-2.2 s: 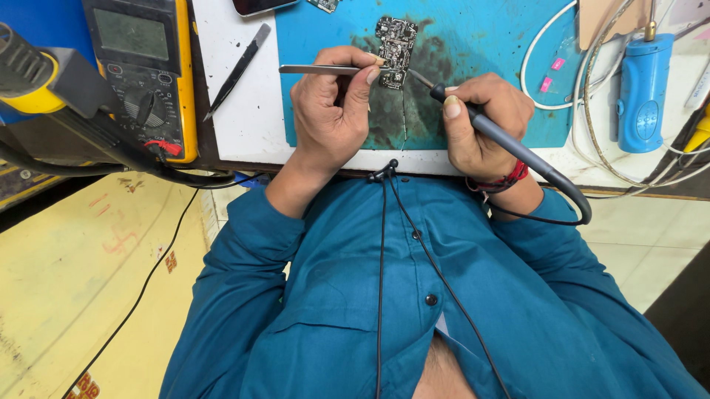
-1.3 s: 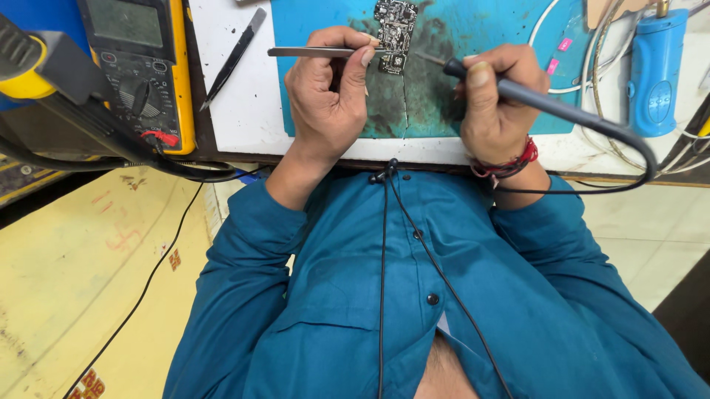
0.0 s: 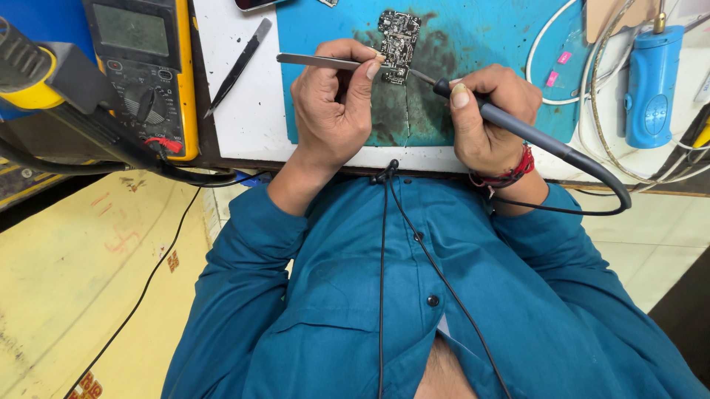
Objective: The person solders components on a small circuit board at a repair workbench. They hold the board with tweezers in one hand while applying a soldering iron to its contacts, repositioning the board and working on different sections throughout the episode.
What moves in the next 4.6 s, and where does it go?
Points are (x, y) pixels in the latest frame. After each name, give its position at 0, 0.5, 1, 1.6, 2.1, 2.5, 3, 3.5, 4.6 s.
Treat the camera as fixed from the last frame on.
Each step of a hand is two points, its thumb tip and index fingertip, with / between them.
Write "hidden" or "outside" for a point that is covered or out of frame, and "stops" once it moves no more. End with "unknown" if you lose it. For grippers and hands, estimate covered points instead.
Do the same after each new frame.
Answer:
grey soldering iron: (495, 114) (491, 119) (486, 120) (497, 115) (426, 76) (433, 74) (483, 102) (476, 122) (461, 129)
silver metal tweezers: (332, 63) (338, 62) (343, 63) (345, 59) (298, 55) (298, 53) (314, 49) (320, 57) (321, 60)
left hand: (375, 61)/(370, 57) (381, 61)/(376, 59) (383, 63)/(379, 59) (384, 62)/(380, 57) (334, 50)/(326, 37) (337, 50)/(330, 37) (353, 53)/(350, 43) (361, 58)/(357, 51) (360, 59)/(352, 53)
right hand: (458, 85)/(464, 92) (455, 89)/(459, 97) (449, 91)/(453, 98) (460, 85)/(459, 73) (406, 90)/(410, 27) (386, 78)/(427, 17) (445, 78)/(461, 50) (437, 93)/(444, 87) (417, 104)/(428, 98)

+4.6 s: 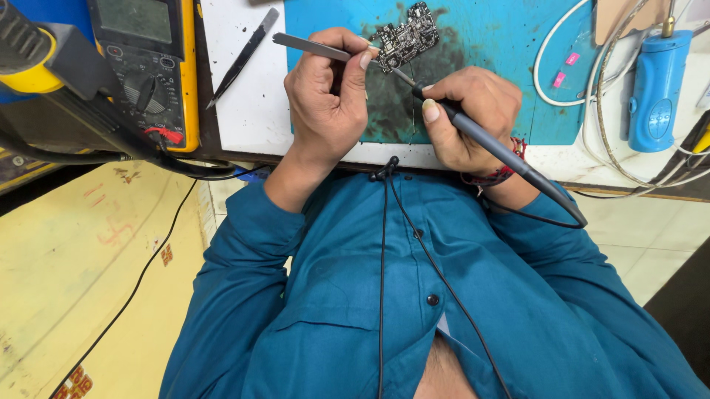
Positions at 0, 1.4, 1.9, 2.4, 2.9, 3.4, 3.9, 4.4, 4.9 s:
grey soldering iron: (468, 126) (464, 132) (465, 131) (481, 111) (476, 124) (469, 132) (467, 133) stops
silver metal tweezers: (327, 51) (327, 49) (328, 50) (316, 89) (315, 66) (320, 70) stops
left hand: (368, 52)/(359, 45) (367, 51)/(360, 41) (368, 50)/(361, 42) (351, 78)/(342, 59) (356, 62)/(349, 50) (363, 66)/(354, 56) stops
right hand: (424, 99)/(435, 94) (423, 104)/(433, 100) (427, 104)/(435, 99) (437, 91)/(459, 70) (441, 101)/(449, 91) (433, 109)/(441, 101) (432, 112)/(441, 104) (431, 114)/(440, 106) (427, 112)/(436, 102)

